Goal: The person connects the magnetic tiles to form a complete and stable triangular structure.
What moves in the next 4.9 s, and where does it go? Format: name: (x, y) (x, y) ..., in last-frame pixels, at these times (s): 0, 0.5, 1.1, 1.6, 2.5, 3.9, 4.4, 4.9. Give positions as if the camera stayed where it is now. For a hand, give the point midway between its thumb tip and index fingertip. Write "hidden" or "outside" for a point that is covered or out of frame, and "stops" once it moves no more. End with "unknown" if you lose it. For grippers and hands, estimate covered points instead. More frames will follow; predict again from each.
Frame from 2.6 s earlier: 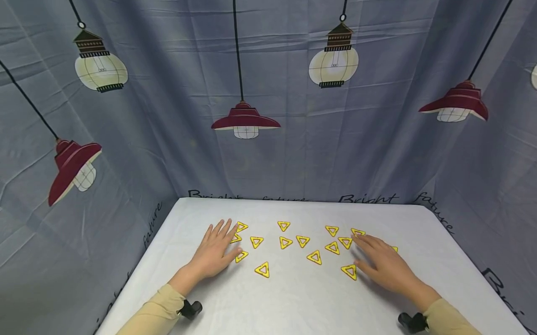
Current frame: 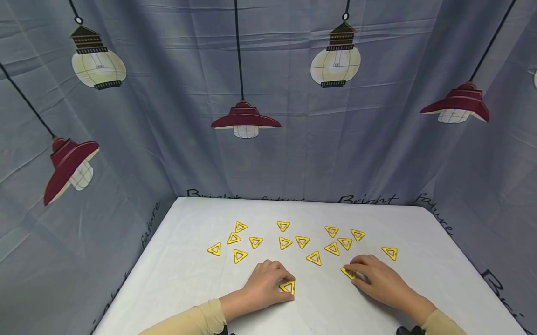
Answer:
yellow and red triangular magnetic tile: (349, 273) (349, 272) (350, 275) (350, 279) (339, 281) (304, 286) (301, 285) (299, 286)
right hand: (354, 277) (354, 276) (355, 279) (351, 285) (341, 286) (304, 290) stops

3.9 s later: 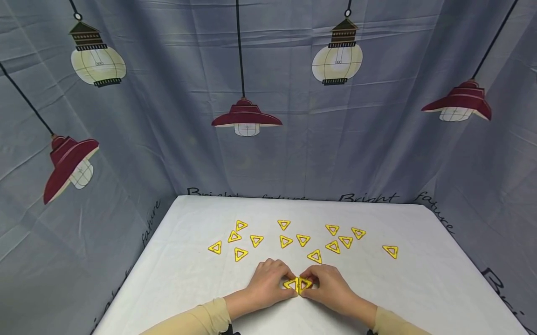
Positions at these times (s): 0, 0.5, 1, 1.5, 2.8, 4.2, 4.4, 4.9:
left hand: (301, 289) (301, 288) (300, 288) (301, 288) (292, 274) (220, 247) (221, 248) (221, 257)

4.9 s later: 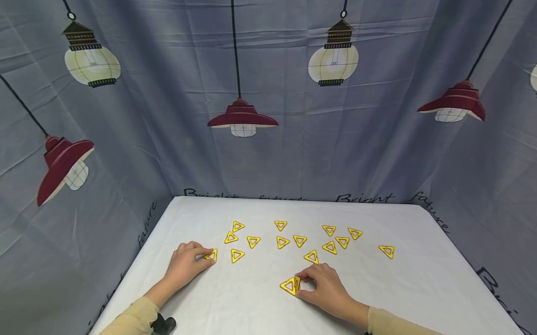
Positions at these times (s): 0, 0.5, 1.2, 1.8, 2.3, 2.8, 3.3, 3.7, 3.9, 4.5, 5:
yellow and red triangular magnetic tile: (212, 255) (219, 268) (248, 281) (269, 276) (270, 275) (270, 275) (269, 275) (269, 276) (268, 276) (270, 274) (276, 274)
left hand: (218, 258) (225, 271) (256, 285) (276, 279) (277, 278) (277, 278) (277, 279) (276, 280) (276, 280) (278, 278) (283, 278)

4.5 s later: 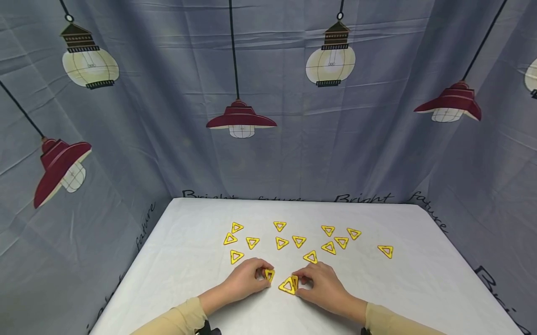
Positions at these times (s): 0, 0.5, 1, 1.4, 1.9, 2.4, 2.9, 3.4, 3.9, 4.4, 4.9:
yellow and red triangular magnetic tile: (269, 274) (275, 274) (278, 276) (281, 277) (281, 278) (280, 278) (279, 278) (279, 278) (280, 276) (283, 275) (284, 277)

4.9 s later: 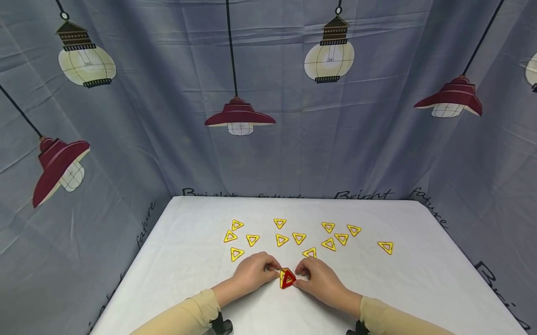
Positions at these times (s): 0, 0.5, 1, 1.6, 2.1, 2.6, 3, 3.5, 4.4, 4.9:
yellow and red triangular magnetic tile: (237, 253) (237, 253) (237, 253) (237, 253) (237, 253) (240, 257) (249, 266) (258, 272) (255, 268) (254, 268)
left hand: (284, 274) (282, 271) (258, 254) (239, 251) (238, 253) (241, 259) (250, 267) (259, 273) (257, 271) (255, 268)

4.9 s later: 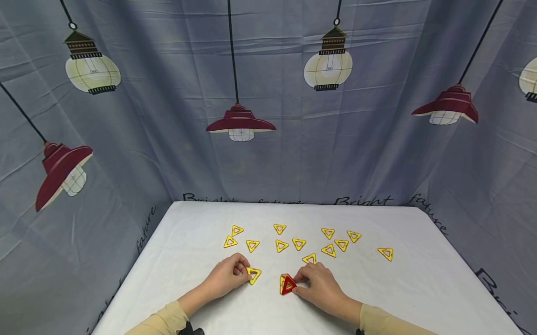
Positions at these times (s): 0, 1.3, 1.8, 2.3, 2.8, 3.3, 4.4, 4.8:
yellow and red triangular magnetic tile: (253, 274) (258, 277) (263, 278) (265, 278) (273, 279) (277, 281) stops
left hand: (255, 274) (264, 275) (269, 278) (271, 278) (280, 280) (285, 280) stops

